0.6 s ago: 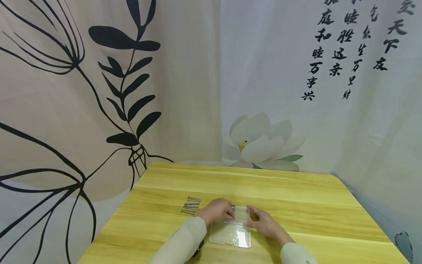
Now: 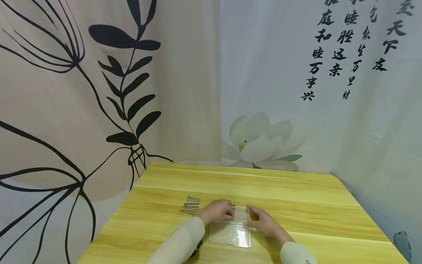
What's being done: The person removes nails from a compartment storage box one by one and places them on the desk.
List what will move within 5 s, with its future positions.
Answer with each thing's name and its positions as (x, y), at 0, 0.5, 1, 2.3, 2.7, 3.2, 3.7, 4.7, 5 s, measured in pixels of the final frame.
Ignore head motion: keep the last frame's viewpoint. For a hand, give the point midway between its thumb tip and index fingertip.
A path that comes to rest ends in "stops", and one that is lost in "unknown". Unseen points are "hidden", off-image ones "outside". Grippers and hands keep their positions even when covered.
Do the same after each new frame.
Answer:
left hand: (229, 220) (228, 219) (225, 217) (221, 218) (221, 218) (222, 218) (219, 217) (230, 218) (230, 220)

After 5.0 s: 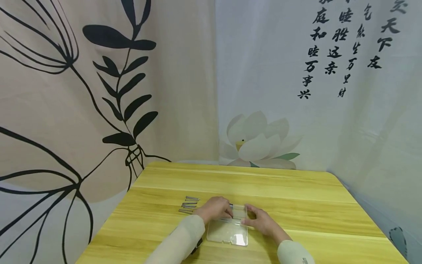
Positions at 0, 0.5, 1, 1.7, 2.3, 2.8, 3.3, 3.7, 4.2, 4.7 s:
thin metal nail: hidden hidden (226, 205) (204, 197) (184, 207) (184, 212) (186, 213) (186, 211) hidden hidden
left hand: (228, 219) (228, 217) (224, 208) (198, 198) (177, 209) (178, 214) (180, 214) (180, 210) (193, 203) (206, 204)

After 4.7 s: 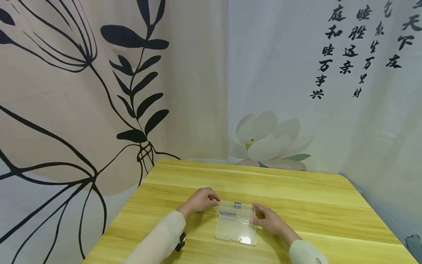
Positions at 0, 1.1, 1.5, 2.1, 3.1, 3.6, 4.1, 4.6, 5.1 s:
thin metal nail: hidden hidden hidden hidden hidden hidden (231, 204) (220, 200) (206, 199)
left hand: (215, 202) (226, 210) (226, 213) (226, 214) (226, 215) (227, 213) (226, 204) (214, 200) (201, 198)

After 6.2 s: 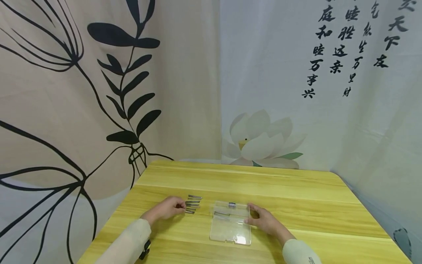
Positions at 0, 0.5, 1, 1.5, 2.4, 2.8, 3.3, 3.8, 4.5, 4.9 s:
left hand: (181, 211) (181, 213) (181, 212) (184, 208) (214, 204) (217, 208) (217, 211) stops

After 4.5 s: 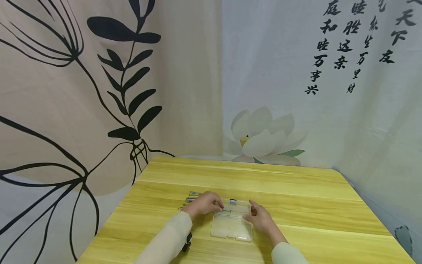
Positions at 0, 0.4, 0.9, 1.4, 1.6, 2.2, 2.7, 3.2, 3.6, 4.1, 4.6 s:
thin metal nail: hidden hidden hidden hidden hidden hidden hidden hidden (225, 208) (224, 202) (210, 197)
left hand: (219, 210) (218, 210) (219, 211) (220, 212) (221, 212) (221, 212) (221, 212) (220, 210) (220, 206) (220, 202) (205, 195)

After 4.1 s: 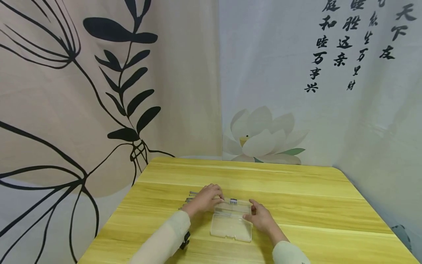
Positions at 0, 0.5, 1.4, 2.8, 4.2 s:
thin metal nail: (224, 202) (210, 197) (190, 206) (185, 212) (185, 212)
left hand: (220, 202) (205, 196) (183, 206) (182, 209) (218, 203)

